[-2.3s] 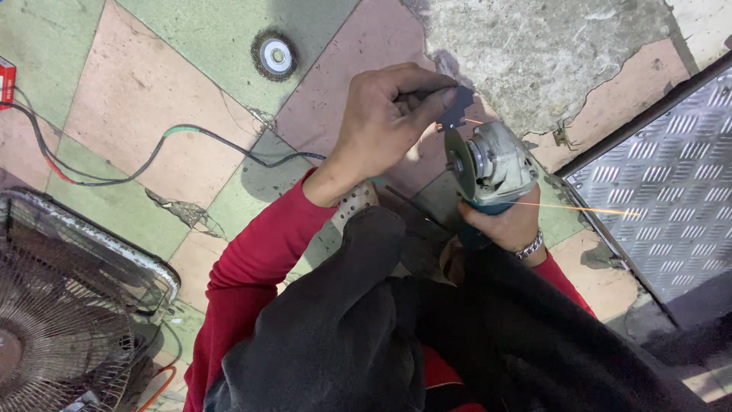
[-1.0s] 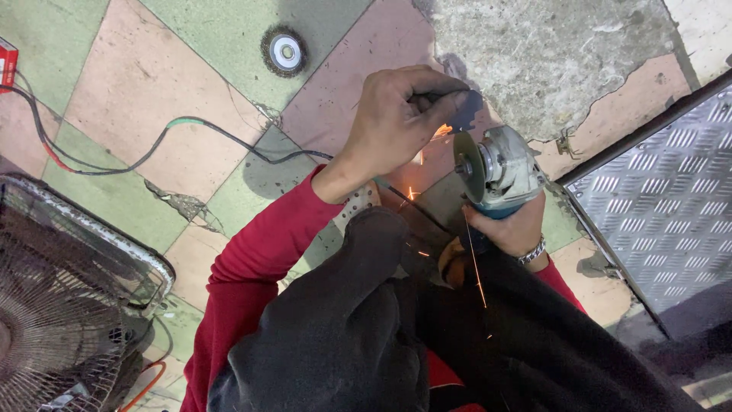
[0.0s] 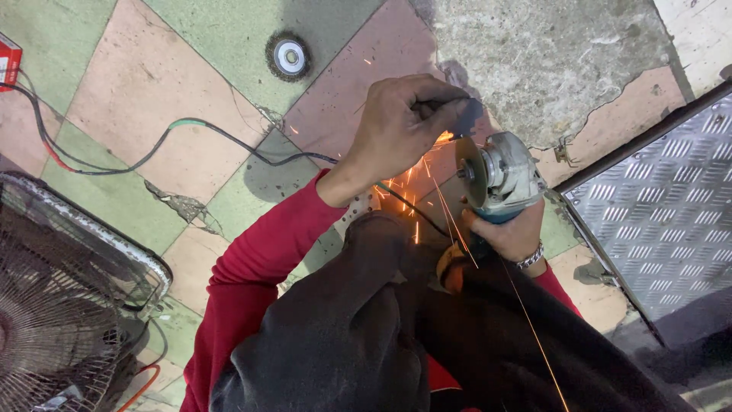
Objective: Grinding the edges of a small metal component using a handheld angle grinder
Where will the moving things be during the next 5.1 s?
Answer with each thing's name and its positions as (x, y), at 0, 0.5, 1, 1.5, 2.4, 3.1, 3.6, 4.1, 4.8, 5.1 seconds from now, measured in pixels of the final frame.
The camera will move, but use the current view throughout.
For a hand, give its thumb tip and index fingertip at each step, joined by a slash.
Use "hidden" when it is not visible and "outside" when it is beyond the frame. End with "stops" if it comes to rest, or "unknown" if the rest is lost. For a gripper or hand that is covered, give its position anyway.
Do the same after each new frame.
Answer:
small dark metal brake pad: (467, 117) (465, 117) (467, 116) (468, 116) (469, 117) (462, 95) (475, 91) (457, 100) (458, 118) (461, 119)
blue and silver angle grinder: (503, 179) (502, 179) (502, 178) (503, 177) (506, 178) (516, 193) (513, 188) (527, 178) (537, 187) (534, 189)
left hand: (462, 108)/(466, 99) (459, 110)/(464, 100) (456, 108)/(464, 99) (460, 109)/(466, 101) (460, 110)/(467, 101) (453, 90)/(461, 76) (466, 95)/(473, 69) (453, 95)/(448, 83) (457, 105)/(446, 104) (459, 108)/(449, 109)
right hand: (467, 213)/(492, 169) (468, 212)/(495, 168) (468, 211)/(495, 169) (469, 211)/(491, 175) (470, 210)/(497, 171) (482, 225)/(524, 158) (480, 229)/(503, 180) (492, 222)/(518, 184) (500, 227)/(529, 179) (497, 229)/(525, 182)

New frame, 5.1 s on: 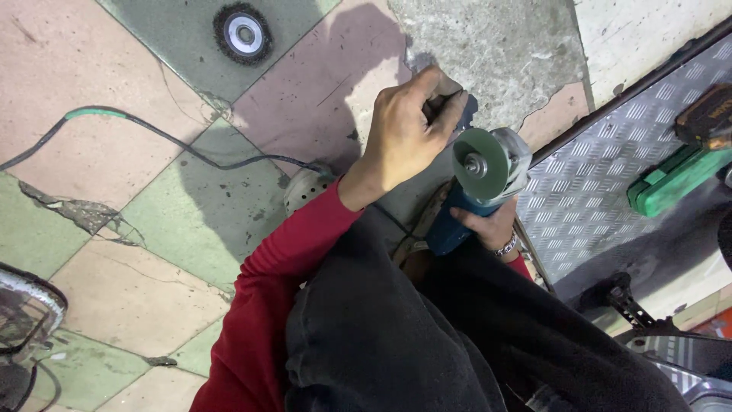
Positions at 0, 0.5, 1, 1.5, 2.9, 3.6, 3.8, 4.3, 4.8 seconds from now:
small dark metal brake pad: (464, 110) (465, 119) (458, 127) (453, 87) (453, 97) (457, 98) (455, 98) (456, 98) (445, 89)
blue and silver angle grinder: (489, 176) (498, 172) (509, 162) (487, 167) (480, 162) (480, 161) (480, 161) (482, 161) (487, 166)
left hand: (462, 99)/(454, 99) (463, 108)/(456, 108) (459, 113)/(454, 113) (446, 89)/(444, 68) (447, 95)/(449, 81) (448, 95)/(450, 82) (447, 94)/(449, 83) (447, 94)/(449, 81) (440, 84)/(441, 70)
right hand: (458, 215)/(481, 170) (457, 212)/(472, 181) (457, 198)/(479, 181) (456, 203)/(479, 163) (448, 198)/(469, 168) (447, 200)/(469, 169) (447, 199)/(471, 168) (449, 199)/(470, 168) (456, 205)/(486, 164)

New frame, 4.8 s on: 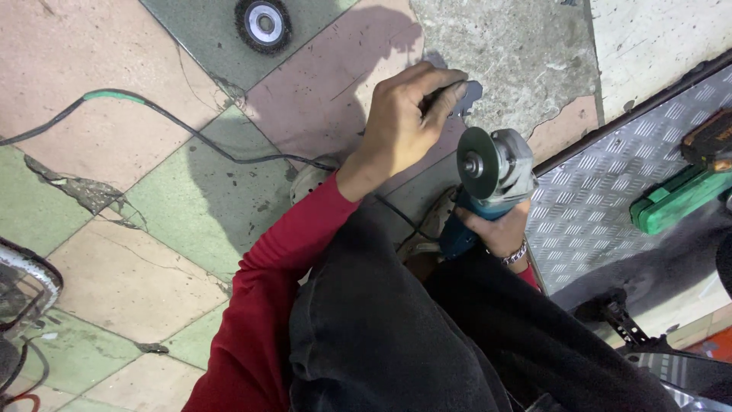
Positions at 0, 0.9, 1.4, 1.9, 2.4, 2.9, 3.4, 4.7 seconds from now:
right hand: (460, 213)/(492, 175) (456, 209)/(481, 173) (453, 207)/(477, 176) (455, 206)/(480, 173) (454, 205)/(487, 167) (454, 207)/(480, 171) (452, 205)/(483, 168) (453, 207)/(477, 171)

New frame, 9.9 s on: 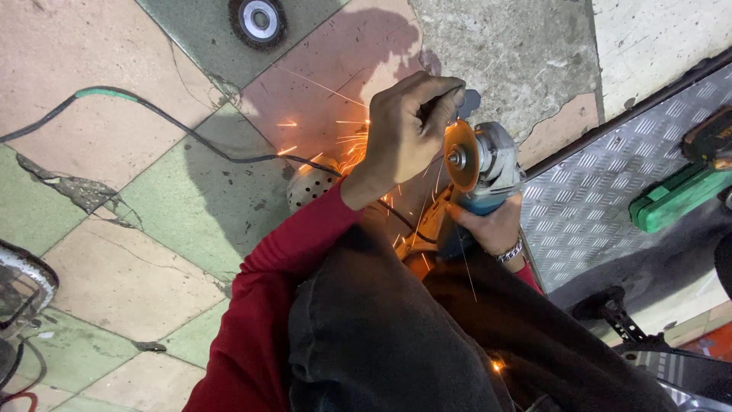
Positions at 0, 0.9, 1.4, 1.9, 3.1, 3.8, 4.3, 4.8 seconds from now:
small dark metal brake pad: (467, 103) (466, 105) (449, 77) (435, 77) (488, 94) (496, 96) (508, 101) (501, 102)
blue and silver angle grinder: (484, 172) (485, 171) (492, 173) (495, 172) (473, 166) (466, 165) (465, 160) (466, 158)
left hand: (459, 97)/(462, 85) (457, 99)/(458, 85) (434, 91)/(440, 64) (434, 91)/(431, 72) (483, 94)/(484, 79) (490, 94)/(491, 78) (501, 101)/(502, 86) (495, 101)/(494, 89)
right hand: (451, 210)/(475, 176) (453, 209)/(477, 178) (459, 217)/(483, 176) (459, 216)/(486, 176) (448, 199)/(467, 166) (444, 198)/(479, 166) (444, 195)/(481, 161) (450, 194)/(485, 158)

